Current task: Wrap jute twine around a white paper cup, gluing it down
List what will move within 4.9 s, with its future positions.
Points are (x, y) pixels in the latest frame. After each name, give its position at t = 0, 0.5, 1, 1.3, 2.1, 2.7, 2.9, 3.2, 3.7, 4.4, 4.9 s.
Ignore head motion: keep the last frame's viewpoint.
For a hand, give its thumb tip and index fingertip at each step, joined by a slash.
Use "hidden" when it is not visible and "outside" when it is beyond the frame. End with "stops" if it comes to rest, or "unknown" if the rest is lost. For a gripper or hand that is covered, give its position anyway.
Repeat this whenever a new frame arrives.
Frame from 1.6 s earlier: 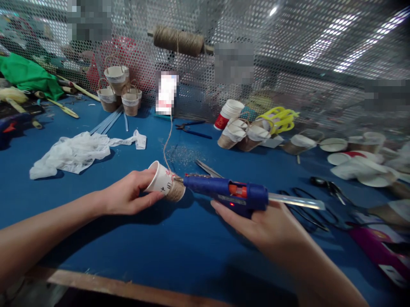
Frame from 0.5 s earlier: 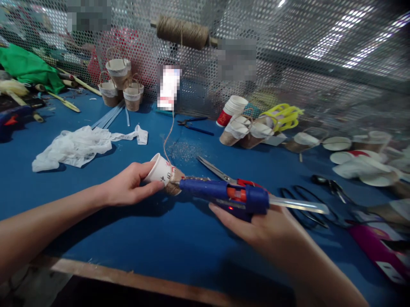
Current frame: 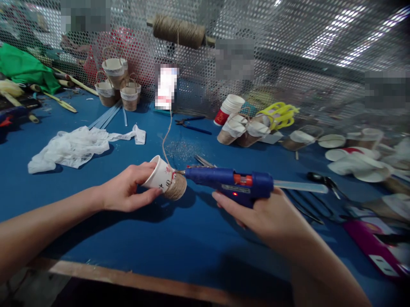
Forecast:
twine-wrapped white paper cup: (165, 178) (161, 174) (165, 176) (166, 180) (166, 176) (173, 194) (174, 196) (174, 191) (173, 195) (177, 198) (175, 190)
blue hot glue gun: (234, 183) (224, 194) (236, 186) (233, 181) (227, 156) (227, 160) stops
jute twine strand: (164, 141) (164, 141) (164, 141) (164, 141) (164, 141) (172, 148) (172, 150) (179, 149) (183, 150) (185, 149) (180, 142)
left hand: (161, 190)/(161, 196) (161, 182)/(166, 184) (160, 190)/(164, 193) (160, 193)/(160, 201) (163, 183)/(168, 176) (164, 208)/(167, 209) (164, 210)/(170, 210) (167, 204)/(172, 200) (171, 201)/(176, 196) (171, 209)/(176, 205) (170, 197)/(176, 186)
right hand: (215, 192)/(213, 194) (220, 207)/(208, 208) (217, 194)/(218, 201) (212, 193)/(232, 210) (224, 155)/(228, 166) (179, 179)/(175, 176) (176, 182)/(175, 177) (185, 180)/(191, 181) (191, 175)/(192, 165) (186, 177)/(188, 177) (190, 168)/(185, 170)

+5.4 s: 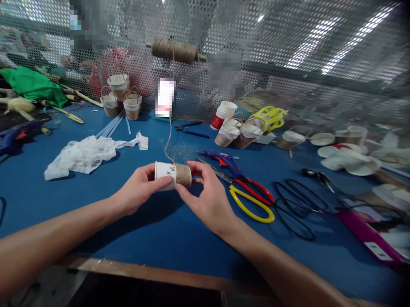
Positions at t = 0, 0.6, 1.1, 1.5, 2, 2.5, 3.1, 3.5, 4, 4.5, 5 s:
twine-wrapped white paper cup: (173, 175) (175, 175) (171, 174) (170, 175) (171, 178) (170, 180) (169, 184) (168, 181) (167, 174) stops
blue hot glue gun: (224, 160) (224, 160) (224, 160) (224, 160) (224, 160) (224, 160) (224, 160) (224, 158) (226, 163) (220, 184) (217, 185)
left hand: (175, 177)/(176, 168) (176, 183)/(179, 171) (176, 185)/(180, 173) (176, 186)/(175, 177) (176, 192)/(178, 183) (176, 190)/(179, 182) (173, 177)/(172, 187) (168, 166)/(170, 186) (163, 163)/(161, 183) (165, 165)/(169, 182) (165, 166)/(167, 183)
right hand: (179, 185)/(187, 165) (183, 185)/(189, 164) (183, 188)/(185, 168) (187, 188)/(184, 171) (190, 177)/(189, 166) (188, 182)/(186, 169) (238, 145)/(231, 149) (227, 167)/(229, 166) (208, 174)/(208, 178) (203, 195)/(211, 205) (204, 197)/(202, 196)

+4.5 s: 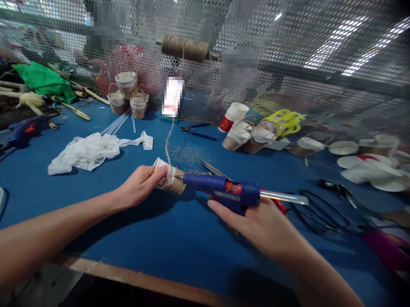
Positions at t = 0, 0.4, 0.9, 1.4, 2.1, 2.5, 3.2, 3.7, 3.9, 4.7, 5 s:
blue hot glue gun: (227, 190) (223, 192) (220, 195) (222, 196) (229, 194) (234, 192) (237, 192) (238, 192) (233, 196) (231, 200) (239, 191)
left hand: (169, 166)/(171, 184) (168, 167)/(170, 185) (168, 167)/(169, 184) (169, 168)/(175, 182) (168, 170)/(168, 187) (168, 174)/(168, 187) (169, 178)/(170, 190) (168, 177)/(167, 189) (167, 174)/(165, 189) (169, 171)/(172, 187) (168, 177)/(168, 190)
right hand: (208, 202)/(217, 213) (209, 204)/(207, 202) (210, 204)/(207, 205) (211, 202)/(211, 206) (217, 201)/(213, 204) (226, 201)/(216, 204) unknown

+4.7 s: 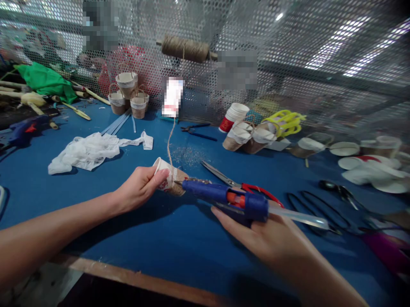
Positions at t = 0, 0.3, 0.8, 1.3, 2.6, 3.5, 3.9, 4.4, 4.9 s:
twine-wrapped white paper cup: (170, 177) (173, 179) (172, 180) (170, 178) (174, 180) (177, 185) (173, 185) (176, 189) (177, 189)
blue hot glue gun: (229, 200) (238, 192) (238, 192) (227, 202) (240, 171) (238, 167) stops
jute twine strand: (169, 142) (169, 142) (169, 142) (169, 142) (169, 142) (178, 137) (197, 139) (193, 140) (188, 144)
left hand: (168, 171)/(172, 188) (168, 177)/(167, 191) (166, 176)/(164, 190) (167, 169)/(169, 188) (168, 180)/(165, 195) (172, 186)/(168, 199) (172, 170)/(168, 189) (172, 177)/(165, 195) (169, 181)/(158, 201)
right hand: (223, 199)/(215, 209) (226, 198)/(220, 203) (223, 199)/(218, 203) (217, 206)/(219, 216) (221, 183)/(222, 189) (174, 155)/(170, 161) (190, 161)/(191, 160) (186, 159)/(188, 161) (181, 164)/(183, 166)

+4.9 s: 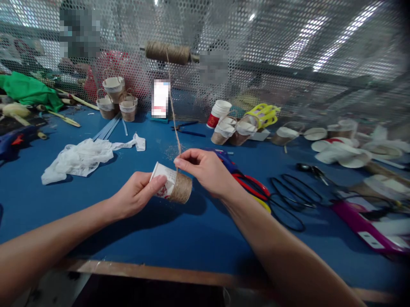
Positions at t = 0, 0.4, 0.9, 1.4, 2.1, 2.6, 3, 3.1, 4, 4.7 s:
twine-wrapped white paper cup: (172, 183) (171, 182) (171, 177) (172, 172) (172, 172) (167, 175) (171, 188) (172, 189) (168, 178) (165, 176)
jute twine strand: (178, 142) (177, 143) (173, 141) (174, 139) (174, 139) (174, 139) (171, 134) (172, 130) (155, 136) (155, 136)
left hand: (164, 177)/(155, 197) (163, 181)/(158, 198) (164, 182)/(165, 192) (140, 141)/(139, 150) (160, 157)/(163, 166) (171, 184)/(174, 178) (174, 204)/(179, 196) (174, 207)/(180, 201) (173, 176)/(176, 172) (169, 170)/(172, 175)
right hand: (174, 161)/(176, 163) (172, 163)/(174, 165) (181, 158)/(175, 168) (183, 166)/(180, 161) (181, 171)/(181, 160) (177, 174)/(176, 165) (169, 110)/(168, 118) (169, 103)/(167, 106) (186, 146)/(180, 150) (222, 152)/(225, 159)

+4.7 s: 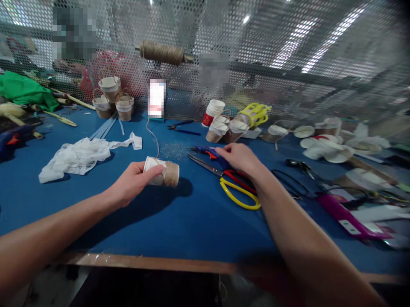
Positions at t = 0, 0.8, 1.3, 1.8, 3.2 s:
twine-wrapped white paper cup: (161, 172) (160, 164) stops
blue hot glue gun: (214, 154) (219, 154) (206, 174) (205, 178) (211, 174)
left hand: (165, 166)/(168, 171) (166, 173)/(168, 166) (164, 170)/(166, 161) (163, 170)/(164, 163) (161, 176)/(167, 172)
right hand: (215, 149)/(219, 156) (202, 167)/(197, 168) (196, 180)/(193, 183) (197, 179)/(191, 185) (204, 181)/(194, 181)

